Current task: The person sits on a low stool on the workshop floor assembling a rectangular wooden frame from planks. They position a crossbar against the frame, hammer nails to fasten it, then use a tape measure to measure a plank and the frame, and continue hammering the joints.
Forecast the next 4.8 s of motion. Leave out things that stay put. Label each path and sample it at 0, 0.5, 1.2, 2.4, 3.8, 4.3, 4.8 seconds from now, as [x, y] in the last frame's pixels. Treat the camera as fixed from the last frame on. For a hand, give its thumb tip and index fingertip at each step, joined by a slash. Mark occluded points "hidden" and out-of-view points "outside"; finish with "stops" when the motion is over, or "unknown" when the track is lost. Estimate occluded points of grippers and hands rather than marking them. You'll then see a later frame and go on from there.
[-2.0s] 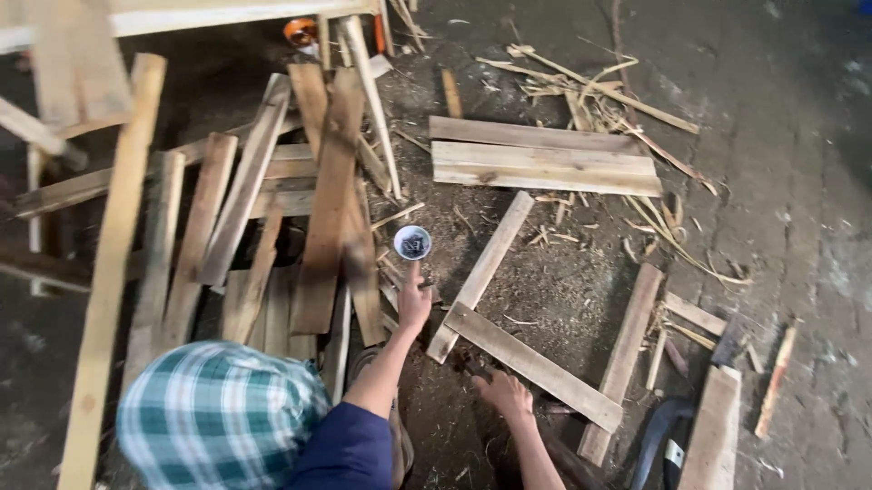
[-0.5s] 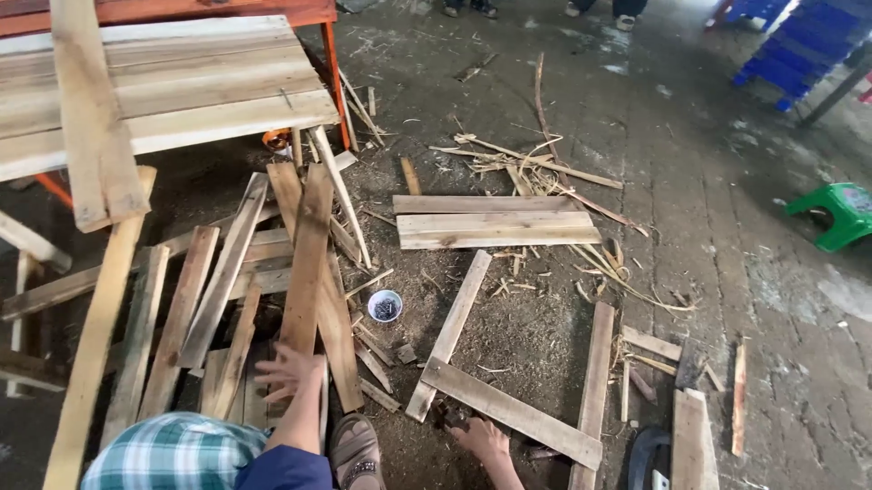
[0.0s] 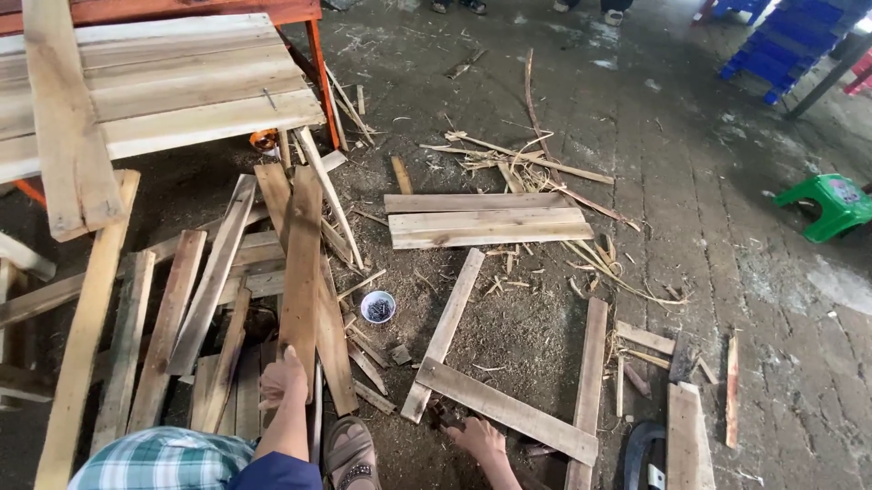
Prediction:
wide brown wooden plank: [301, 272] [292, 267] [316, 271] [519, 324] [554, 306] [330, 266] [259, 273]
left hand: [288, 344]/[289, 373] [278, 348]/[281, 374] [311, 338]/[317, 348] [529, 340]/[551, 337] [565, 317]/[585, 319] [421, 311]/[421, 311] [305, 337]/[306, 340]
right hand: [448, 428]/[467, 436] [446, 426]/[465, 435] [447, 429]/[462, 431] [454, 441]/[472, 437] [459, 487]/outside [449, 430]/[461, 440] [449, 425]/[463, 435]

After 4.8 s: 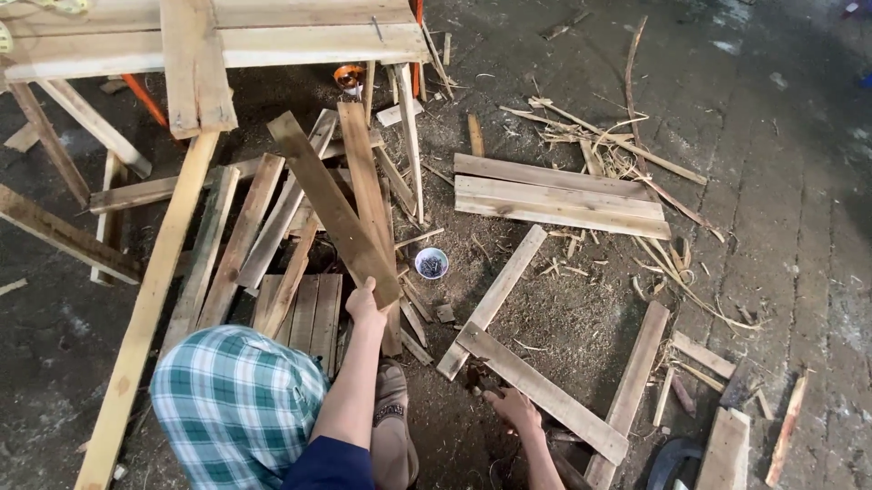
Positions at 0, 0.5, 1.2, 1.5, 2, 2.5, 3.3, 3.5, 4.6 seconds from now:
wide brown wooden plank: [335, 211] [320, 220] [312, 228] [320, 230] stops
pale wooden crossbar: [544, 393] [544, 393] [544, 393] [544, 393] [544, 393] [544, 393] [584, 351] [574, 357] [555, 379]
left hand: [368, 279]/[368, 282] [346, 302]/[333, 310] [376, 334]/[361, 316] [408, 280]/[381, 245] [400, 167]/[361, 122] [459, 354]/[466, 321] [463, 358]/[473, 323] [464, 353]/[471, 336] [464, 358]/[474, 330]

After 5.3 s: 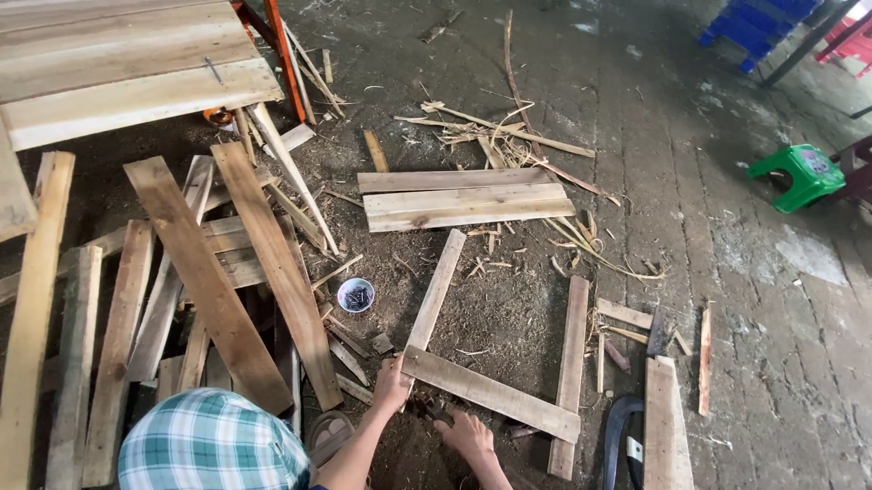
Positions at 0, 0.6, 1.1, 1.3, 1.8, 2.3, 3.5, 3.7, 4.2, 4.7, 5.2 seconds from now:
left hand: [408, 380]/[404, 348] [409, 382]/[405, 353] [397, 389]/[397, 356] [415, 387]/[398, 354] [407, 393]/[399, 355] [401, 396]/[399, 358] [416, 353]/[414, 356] [415, 355]/[413, 357] [414, 357]/[417, 359] [415, 373]/[417, 348] [409, 385]/[411, 348]

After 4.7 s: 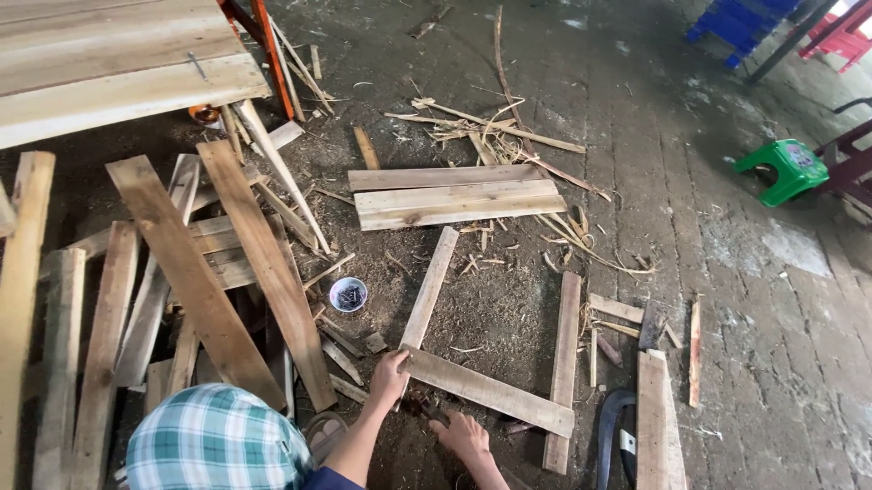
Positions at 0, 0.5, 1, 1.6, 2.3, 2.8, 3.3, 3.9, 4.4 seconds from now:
claw hammer: [432, 410] [430, 411] [428, 408] [431, 409] [431, 406] [430, 412] [433, 414] [438, 360] [430, 364]
left hand: [406, 372]/[408, 347] [401, 385]/[402, 347] [408, 267]/[392, 230] [397, 390]/[386, 364] [395, 394]/[389, 364] [400, 374]/[403, 351] [407, 361]/[406, 359] [410, 365]/[409, 363] [412, 369]/[411, 368]
right hand: [434, 421]/[448, 422] [432, 424]/[448, 423] [436, 423]/[448, 425] [434, 424]/[449, 424] [435, 421]/[449, 423] [434, 425]/[448, 418] [435, 426]/[449, 427] [434, 376]/[448, 380] [427, 377]/[439, 379]

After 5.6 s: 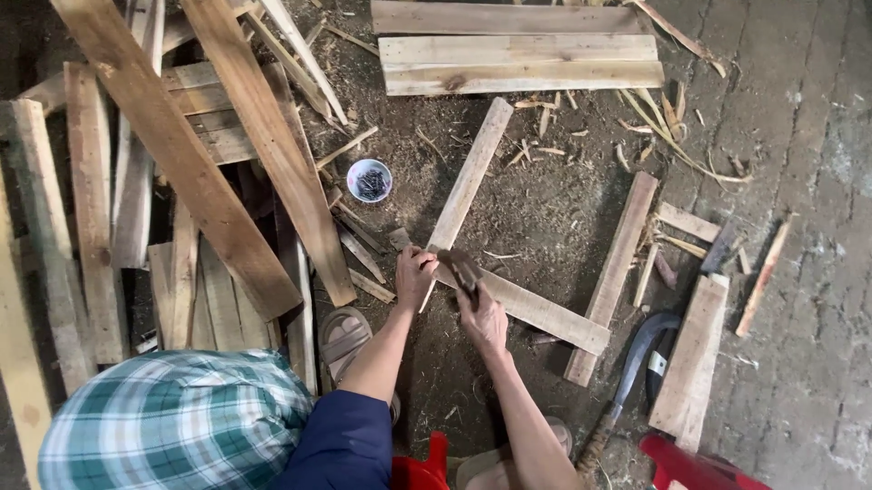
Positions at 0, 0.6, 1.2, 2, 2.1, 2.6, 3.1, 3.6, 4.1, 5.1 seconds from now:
claw hammer: [463, 275] [472, 274] [471, 281] [462, 275] [456, 273] [455, 265] [475, 259] [491, 259] [475, 270] [461, 271]
left hand: [436, 262]/[436, 261] [436, 260]/[436, 260] [441, 259]/[434, 259] [435, 262]/[434, 259] [434, 263]/[433, 260] [436, 261]/[433, 261] [436, 260]/[434, 260] [446, 280]/[416, 243] [428, 285]/[419, 251] [443, 259]/[441, 258]
right hand: [457, 289]/[465, 286] [459, 288]/[460, 292] [460, 296]/[472, 288] [452, 292]/[462, 285] [448, 290]/[460, 287] [454, 281]/[464, 281] [466, 276]/[469, 283] [476, 273]/[482, 280] [467, 284]/[477, 276] [455, 285]/[464, 291]

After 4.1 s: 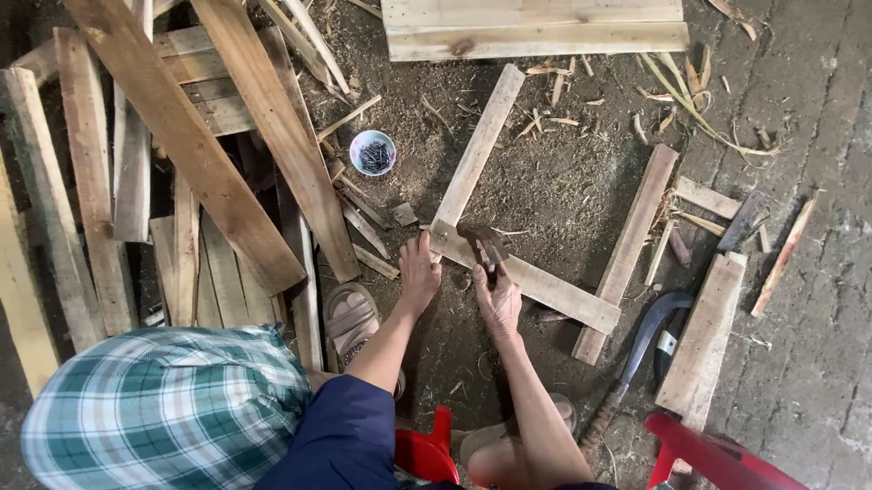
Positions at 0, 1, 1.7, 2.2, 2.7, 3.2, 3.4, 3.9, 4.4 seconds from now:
left hand: [436, 266]/[427, 232] [451, 240]/[449, 239] [450, 242]/[445, 242] [464, 257]/[431, 221] [438, 265]/[427, 235] [438, 266]/[430, 236] [442, 264]/[430, 238] [445, 263]/[430, 238] [409, 244]/[410, 232]
right hand: [475, 266]/[486, 258] [463, 267]/[473, 272] [464, 267]/[477, 266] [478, 264]/[493, 258] [485, 269]/[500, 261] [485, 266]/[502, 260] [483, 267]/[499, 261] stops

